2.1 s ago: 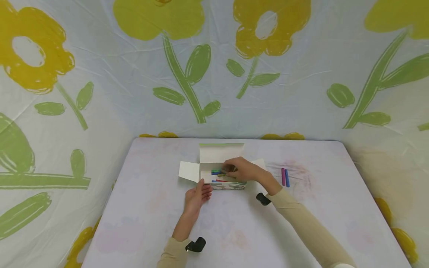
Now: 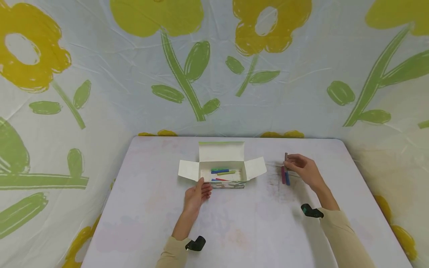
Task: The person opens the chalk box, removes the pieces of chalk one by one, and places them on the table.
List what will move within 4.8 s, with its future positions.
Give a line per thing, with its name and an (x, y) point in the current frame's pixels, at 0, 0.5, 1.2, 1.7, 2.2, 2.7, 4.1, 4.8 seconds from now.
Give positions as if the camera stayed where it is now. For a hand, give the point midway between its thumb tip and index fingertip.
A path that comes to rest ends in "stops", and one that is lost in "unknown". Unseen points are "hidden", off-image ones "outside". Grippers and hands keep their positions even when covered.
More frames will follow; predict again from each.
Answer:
brown chalk: (286, 162) (292, 171) (291, 174) stops
right hand: (293, 161) (299, 170) (297, 170) (295, 160) (281, 150) (261, 150) (228, 177) (228, 180)

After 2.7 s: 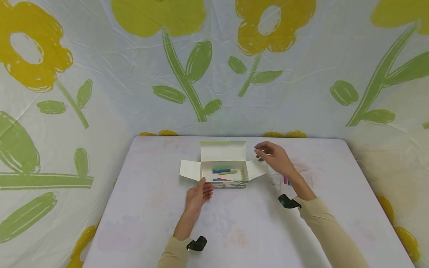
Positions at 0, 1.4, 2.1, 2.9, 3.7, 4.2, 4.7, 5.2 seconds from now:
light blue chalk: (217, 179) (217, 179) (218, 182) (221, 172) (240, 157) (262, 149) (281, 152) (295, 160)
right hand: (263, 150) (229, 177) (230, 180) (233, 172) (251, 161) (272, 153) (290, 155) (304, 163)

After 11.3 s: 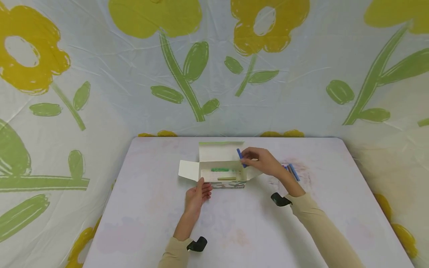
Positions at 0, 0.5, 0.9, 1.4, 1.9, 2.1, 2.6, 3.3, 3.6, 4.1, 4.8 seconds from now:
dark blue chalk: (241, 158) (262, 149) (275, 153) (276, 166) (274, 173) stops
right hand: (248, 160) (270, 151) (282, 154) (284, 167) (281, 173) (280, 173) (278, 160) (266, 149) (257, 150) (240, 163) (228, 178)

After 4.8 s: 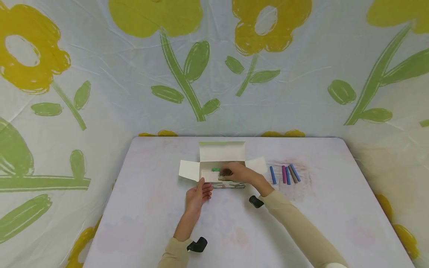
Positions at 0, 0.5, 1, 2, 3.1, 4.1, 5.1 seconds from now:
yellow chalk: (225, 179) (224, 179) (224, 178) (241, 163) (285, 169) (285, 193) (281, 191)
right hand: (228, 177) (229, 179) (229, 179) (246, 157) (293, 162) (292, 187) (290, 169)

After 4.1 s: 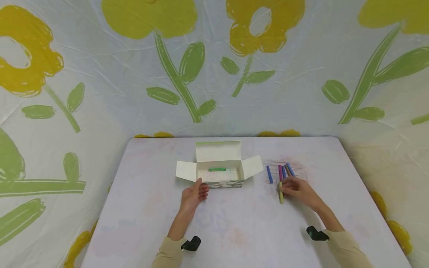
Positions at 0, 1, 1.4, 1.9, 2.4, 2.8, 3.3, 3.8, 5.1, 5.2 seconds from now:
right hand: (288, 186) (286, 168) (281, 157) (263, 151) (246, 157) (234, 167) (227, 176) (226, 180) (234, 161) (237, 159)

